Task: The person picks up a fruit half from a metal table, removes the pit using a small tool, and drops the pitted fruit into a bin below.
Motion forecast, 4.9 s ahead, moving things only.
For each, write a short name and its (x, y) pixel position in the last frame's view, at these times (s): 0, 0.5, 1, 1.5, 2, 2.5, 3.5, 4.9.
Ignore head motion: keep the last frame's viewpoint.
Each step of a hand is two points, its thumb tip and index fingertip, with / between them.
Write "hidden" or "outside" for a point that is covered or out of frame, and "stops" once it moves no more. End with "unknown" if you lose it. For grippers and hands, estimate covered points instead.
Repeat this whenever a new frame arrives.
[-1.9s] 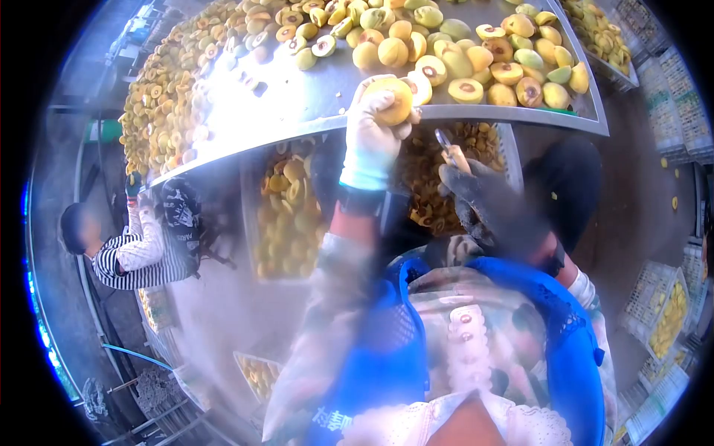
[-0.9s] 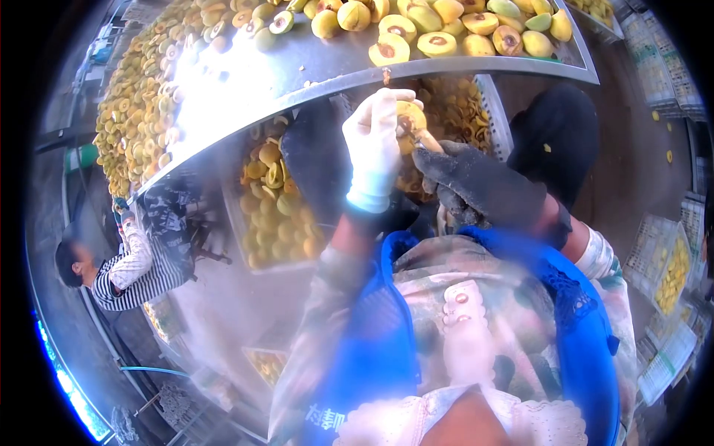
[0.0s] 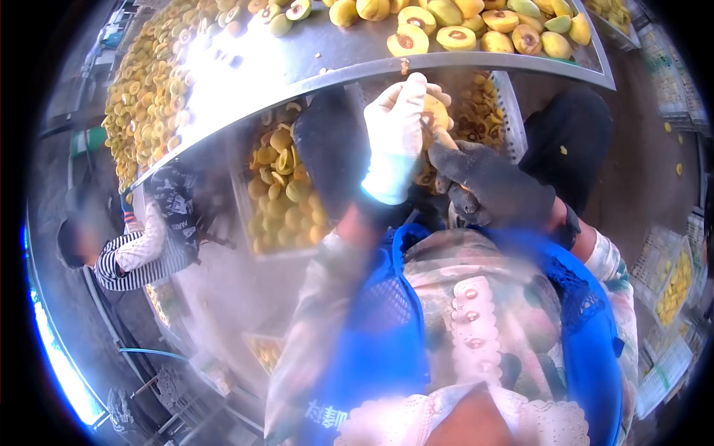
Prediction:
pitting tool with wooden handle: (442, 136) (440, 140) (456, 131) (472, 119) (473, 81) (458, 90) (443, 119) (459, 126)
yellow peach half: (433, 118) (435, 126) (275, 153) hidden hidden hidden hidden hidden
yellow peach half: (407, 41) (407, 41) (407, 41) (414, 38) (407, 34) (434, 74) (440, 97) hidden
left hand: (413, 73)/(443, 94) (420, 74)/(453, 105) (265, 138)/(266, 133) (417, 40)/(397, 26) (398, 23)/(402, 21) (404, 50)/(425, 51) (421, 56)/(458, 77) (349, 2)/outside
right hand: (443, 146)/(446, 181) (451, 168)/(434, 176) (461, 141)/(463, 166) (476, 127)/(474, 147) (479, 95)/(475, 137) (460, 106)/(456, 140) (451, 133)/(453, 174) (458, 143)/(456, 154)

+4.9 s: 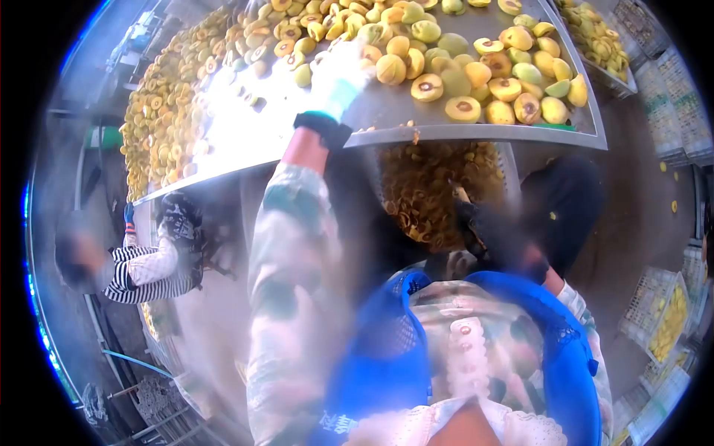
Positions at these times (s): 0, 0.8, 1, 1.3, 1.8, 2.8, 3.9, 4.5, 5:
pitting tool with wooden handle: (460, 194) (463, 195) (466, 193) (463, 194) (437, 185) (430, 206) (420, 210) hidden hidden
yellow peach half: hidden hidden hidden (381, 119) (402, 155) (418, 186) (411, 178) (422, 192) (404, 204)
left hand: (371, 68)/(363, 39) (426, 122)/(408, 99) (423, 122)/(411, 102) (392, 123)/(394, 117) (379, 127)/(408, 132) (423, 150)/(430, 177) (405, 152)/(423, 158) (416, 163)/(432, 182) (392, 175)/(416, 186)
right hand: (458, 210)/(455, 219) (459, 204)/(457, 223) (462, 200)/(458, 221) (458, 197)/(458, 222) (436, 201)/(429, 213) (428, 236)/(423, 217) (425, 229)/(417, 252) (415, 232)/(423, 259) (405, 245)/(415, 268)

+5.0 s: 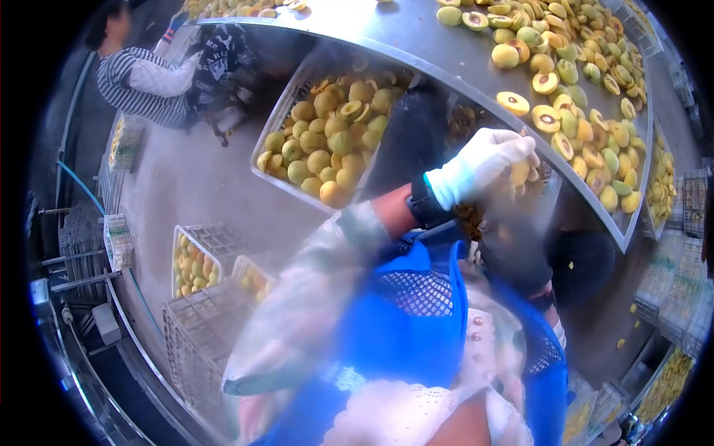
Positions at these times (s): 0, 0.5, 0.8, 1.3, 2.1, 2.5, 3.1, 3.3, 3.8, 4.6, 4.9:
pitting tool with wooden handle: hidden hidden hidden (500, 200) (503, 197) (519, 198) (546, 197) (554, 188) (541, 181) (532, 209) (526, 220)
yellow peach half: (519, 173) (527, 179) (527, 182) (519, 189) hidden hidden hidden hidden hidden hidden hidden
yellow peach half: (512, 103) (512, 103) (512, 103) (512, 103) (512, 103) (512, 103) (531, 83) (530, 96) (528, 145) (524, 188) (519, 198)
left hand: (533, 146)/(534, 168) (545, 153)/(541, 179) (545, 157)/(541, 181) (541, 149)/(541, 186) (366, 145)/(371, 123) (511, 85)/(504, 64) (540, 73)/(542, 75) (535, 71)/(550, 84) (527, 88)/(549, 132) (554, 151)/(543, 182) (561, 169)/(539, 201)
right hand: (508, 204)/(498, 229) (502, 215)/(497, 239) (509, 210)/(503, 239) (491, 239)/(478, 218) (504, 207)/(495, 224) (521, 206)/(509, 218) (542, 206)/(532, 215) (548, 199)/(536, 206) (525, 210)/(522, 197) (521, 249)/(524, 210) (520, 255)/(518, 220)

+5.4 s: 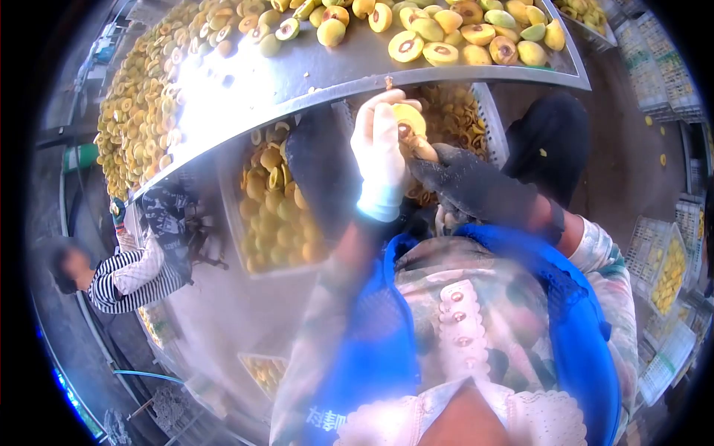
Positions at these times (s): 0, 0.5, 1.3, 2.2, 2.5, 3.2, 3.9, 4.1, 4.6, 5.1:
yellow peach half: (407, 127) (410, 123) (416, 129) (410, 117) (408, 125) (408, 115) (418, 116) (419, 116) (419, 122) (419, 130)
left hand: (383, 103)/(406, 96) (374, 84)/(416, 91) (406, 74)/(435, 115) (389, 78)/(414, 99) (401, 76)/(421, 114) (387, 76)/(411, 91) (400, 77)/(425, 94) (402, 79)/(419, 95) (405, 83)/(426, 103) (396, 86)/(434, 110)
right hand: (421, 192)/(409, 169) (418, 182)/(412, 169) (425, 192)/(412, 171) (410, 178)/(408, 171) (414, 183)/(405, 169) (405, 167)/(408, 176) (432, 147)/(441, 186) (426, 154)/(433, 188) (429, 157)/(437, 188) (432, 167)/(421, 178)

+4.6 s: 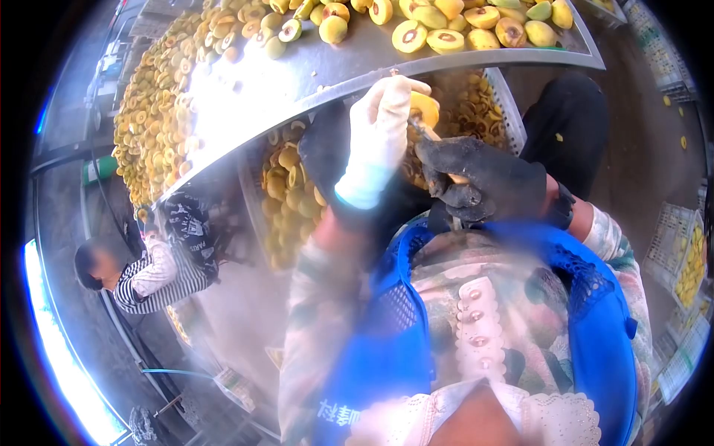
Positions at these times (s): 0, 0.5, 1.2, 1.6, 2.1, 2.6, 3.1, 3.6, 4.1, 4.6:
pitting tool with wooden handle: (428, 134) (430, 139) (416, 150) (436, 137) (439, 129) (442, 121) (464, 101) (484, 83) (434, 95) (404, 122)
yellow peach half: (421, 115) (422, 124) (397, 123) (290, 148) hidden hidden hidden hidden hidden hidden
pale green peach half: hidden hidden hidden hidden hidden hidden hidden hidden (297, 54) (371, 108)
round yellow peach half: (334, 30) (334, 30) (334, 30) (334, 30) (334, 30) (334, 30) (334, 30) (364, 51) (360, 62) (360, 62)
left hand: (400, 76)/(428, 94) (391, 80)/(437, 100) (345, 105)/(393, 96) (254, 153)/(283, 133) (276, 222)/(263, 221) (222, 181)/(221, 184) outside (358, 28)/outside (249, 49)/(286, 33) (319, 83)/(368, 76)
right hand: (432, 151)/(444, 183) (437, 161)/(427, 173) (428, 181)/(400, 165) (442, 171)/(434, 158) (432, 157)/(441, 161) (445, 141)/(451, 150) (470, 111)/(474, 114) (493, 135)/(478, 111) (438, 123)/(434, 125) (406, 172)/(406, 158)

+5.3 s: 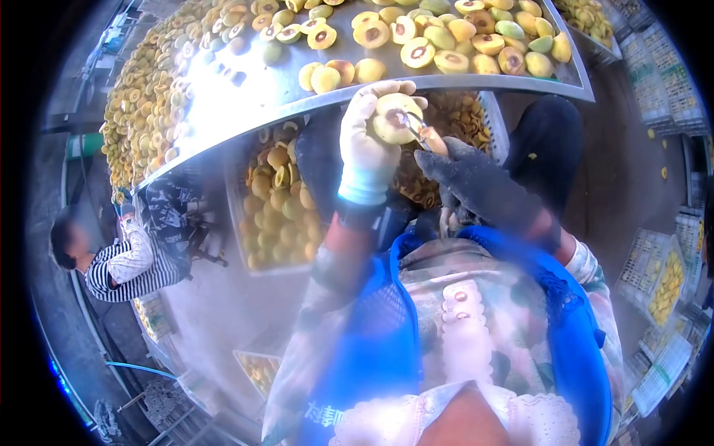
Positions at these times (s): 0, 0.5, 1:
pale green peach half: (396, 118) (409, 118) (422, 113)
left hand: (360, 90)/(397, 87) (390, 92)/(400, 86) (403, 95)/(417, 85)
right hand: (429, 181)/(418, 164) (426, 165)/(419, 167) (428, 179)/(421, 164)

